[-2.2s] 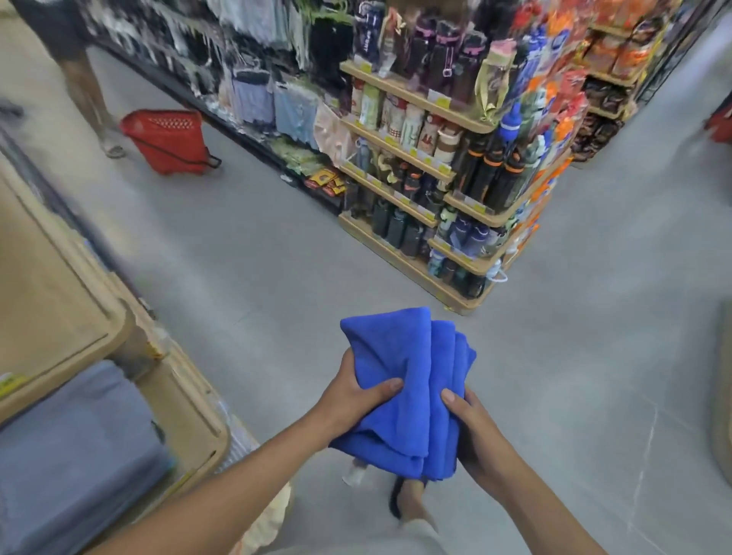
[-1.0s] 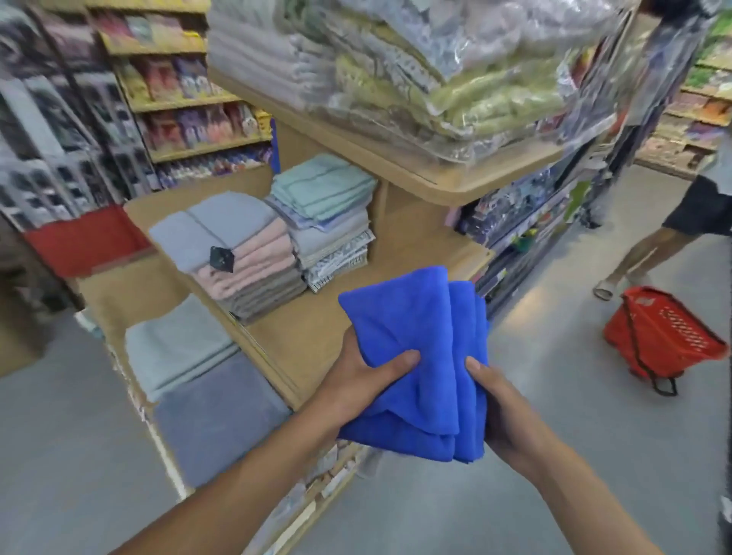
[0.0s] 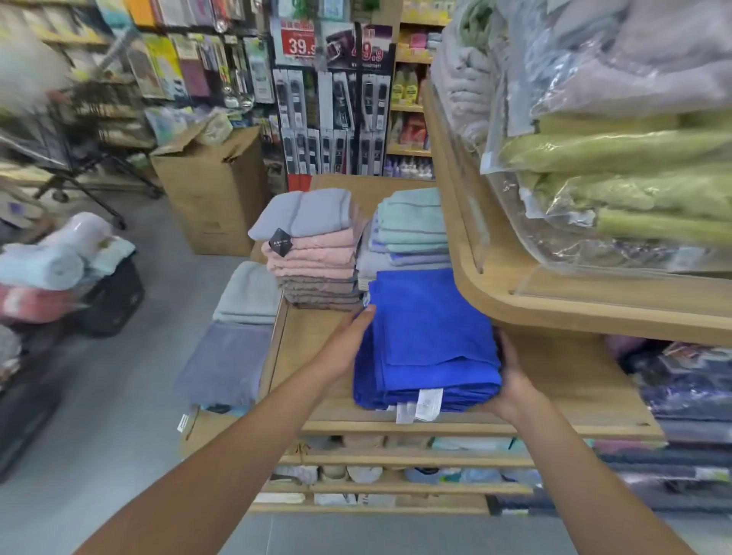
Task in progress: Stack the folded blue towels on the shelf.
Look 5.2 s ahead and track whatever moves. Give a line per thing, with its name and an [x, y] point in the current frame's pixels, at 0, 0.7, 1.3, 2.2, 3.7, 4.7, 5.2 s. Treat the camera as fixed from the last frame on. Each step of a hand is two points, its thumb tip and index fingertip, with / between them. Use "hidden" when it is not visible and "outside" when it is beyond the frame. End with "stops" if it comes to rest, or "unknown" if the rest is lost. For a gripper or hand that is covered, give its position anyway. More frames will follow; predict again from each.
left hand: [375, 308]/[382, 311] [391, 292]/[421, 319] [425, 318]/[418, 284] [261, 388]/[274, 378] outside [108, 222]/[111, 218] [190, 176]/[193, 175]
right hand: [486, 325]/[454, 332] [470, 302]/[437, 324] [443, 327]/[457, 292] [324, 354]/[306, 363] [57, 354]/[57, 352] [185, 216]/[185, 214] [240, 186]/[241, 185]

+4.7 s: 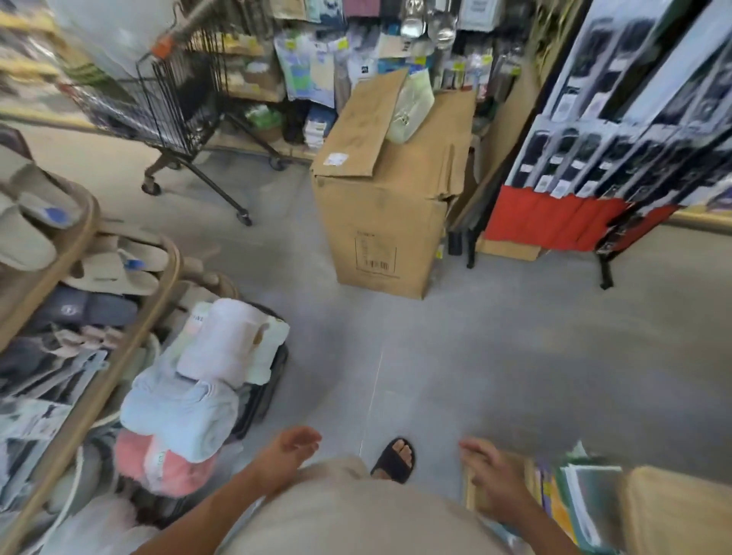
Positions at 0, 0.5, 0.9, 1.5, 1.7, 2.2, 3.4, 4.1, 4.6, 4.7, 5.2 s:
left hand: [311, 454]/[317, 449] [422, 286]/[428, 285] [579, 238]/[583, 241] [702, 226]/[714, 227] outside outside unknown
right hand: [460, 457]/[457, 451] [534, 337]/[535, 331] [639, 316]/[643, 315] outside outside outside outside outside outside outside outside/[687, 305]

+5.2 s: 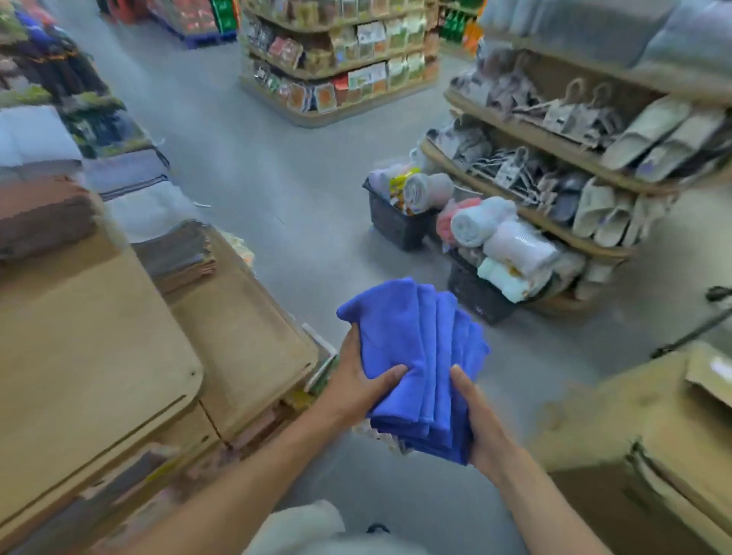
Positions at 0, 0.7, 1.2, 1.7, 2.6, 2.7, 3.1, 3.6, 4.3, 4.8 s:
stack of folded blue towels: [416, 364] [440, 208] [397, 129] [315, 94] [150, 55] [130, 53] [49, 51] outside outside outside
left hand: [415, 361]/[385, 312] [436, 191]/[416, 177] [394, 109]/[374, 104] [311, 74]/[287, 78] [144, 36]/[116, 47] [124, 33]/[96, 47] [47, 31]/[13, 44] outside outside/[19, 103] outside/[36, 125]
right hand: [439, 367]/[421, 364] [449, 207]/[442, 222] [406, 125]/[400, 136] [322, 85]/[316, 99] [152, 40]/[146, 56] [131, 39]/[126, 57] [50, 37]/[46, 64] outside outside outside

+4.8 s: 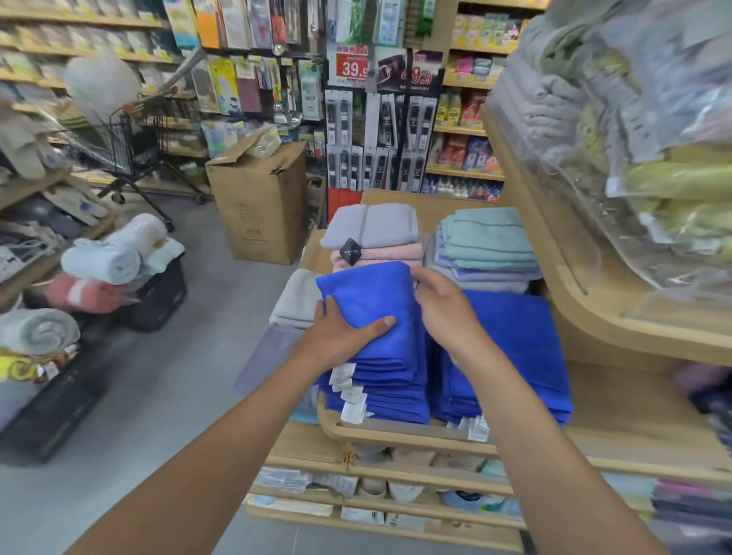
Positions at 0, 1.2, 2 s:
left hand: [395, 318]/[338, 299] [382, 301]/[389, 289] [429, 342]/[419, 294]
right hand: [420, 294]/[398, 278] [470, 334]/[479, 301] [458, 337]/[473, 303]

